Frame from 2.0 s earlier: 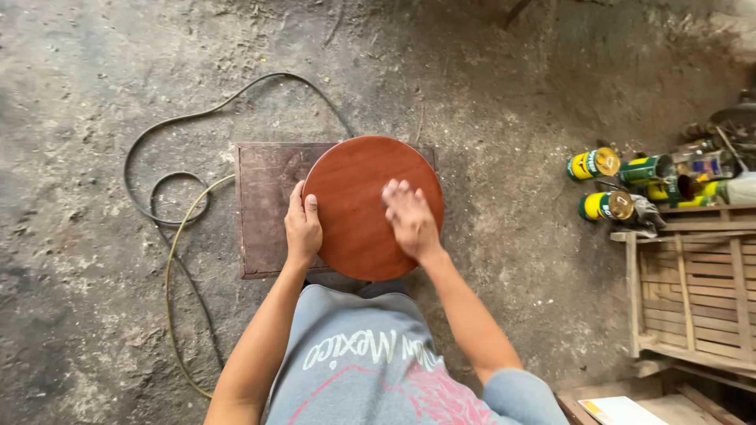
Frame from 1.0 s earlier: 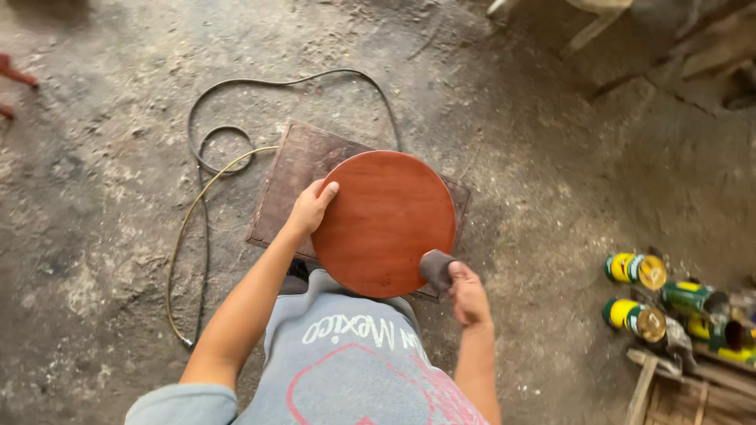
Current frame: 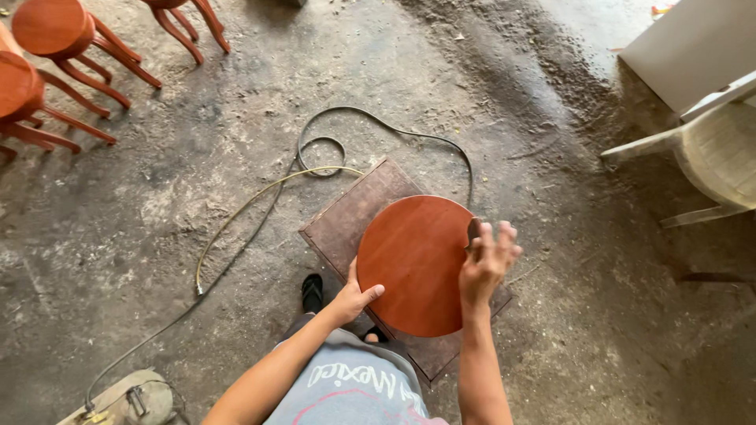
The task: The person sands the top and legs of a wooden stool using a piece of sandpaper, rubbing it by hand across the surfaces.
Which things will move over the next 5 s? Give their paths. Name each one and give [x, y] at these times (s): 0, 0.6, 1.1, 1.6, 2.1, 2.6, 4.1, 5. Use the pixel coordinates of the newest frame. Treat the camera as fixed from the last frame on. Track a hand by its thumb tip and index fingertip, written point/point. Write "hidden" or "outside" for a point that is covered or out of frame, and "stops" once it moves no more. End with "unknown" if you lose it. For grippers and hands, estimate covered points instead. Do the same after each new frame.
small dark piece of sandpaper: [476, 235] [459, 239] [466, 253] [449, 253] [444, 239] [442, 248] stops
left hand: [382, 289]/[362, 254] [356, 292]/[358, 255] [216, 316]/[224, 307] [251, 319]/[268, 312] [350, 270]/[344, 244] [416, 207]/[406, 185] [413, 205]/[401, 203] [410, 205]/[399, 204]
right hand: [475, 240]/[482, 227] [447, 248]/[456, 234] [455, 260]/[467, 247] [434, 261]/[446, 246] [429, 248]/[440, 231] [427, 260]/[436, 244] [430, 263]/[440, 248] [430, 264]/[439, 250]

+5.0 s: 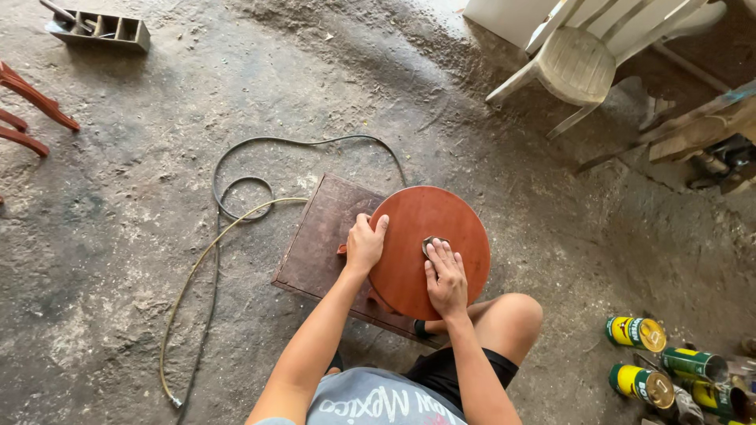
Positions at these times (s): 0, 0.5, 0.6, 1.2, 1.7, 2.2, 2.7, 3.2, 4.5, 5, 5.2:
small dark piece of sandpaper: [432, 247] [432, 245] [432, 245] [432, 245] [426, 210] [416, 202] [414, 202] [444, 194] [406, 199] stops
left hand: [386, 216]/[370, 219] [386, 214]/[371, 218] [386, 215]/[371, 219] [385, 215]/[370, 219] [378, 211]/[373, 212] [388, 203]/[379, 193] [397, 178]/[384, 191] [395, 177]/[385, 190] [391, 177]/[382, 186] [398, 179]/[389, 184] [397, 177]/[387, 182]
right hand: [429, 262]/[430, 245] [428, 262]/[430, 241] [428, 262]/[430, 242] [429, 261]/[430, 242] [422, 228]/[422, 210] [410, 212]/[411, 198] [412, 205]/[413, 191] [443, 195]/[443, 172] [397, 212]/[401, 192] stops

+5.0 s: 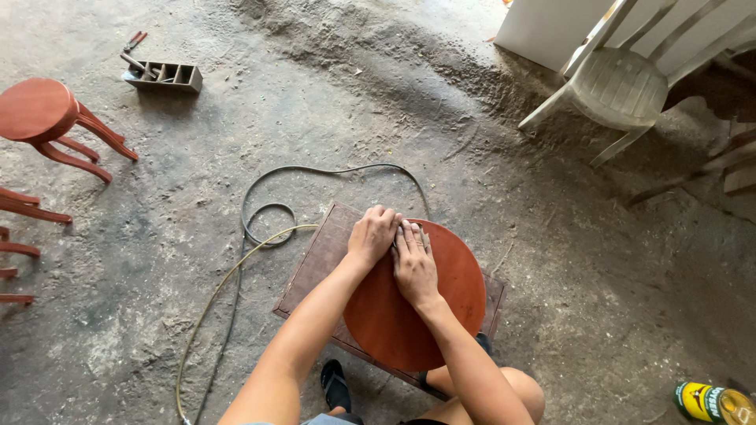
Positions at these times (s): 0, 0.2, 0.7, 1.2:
left hand: [398, 217]/[389, 222] [397, 215]/[388, 219] [401, 216]/[402, 214] [396, 213]/[388, 216]

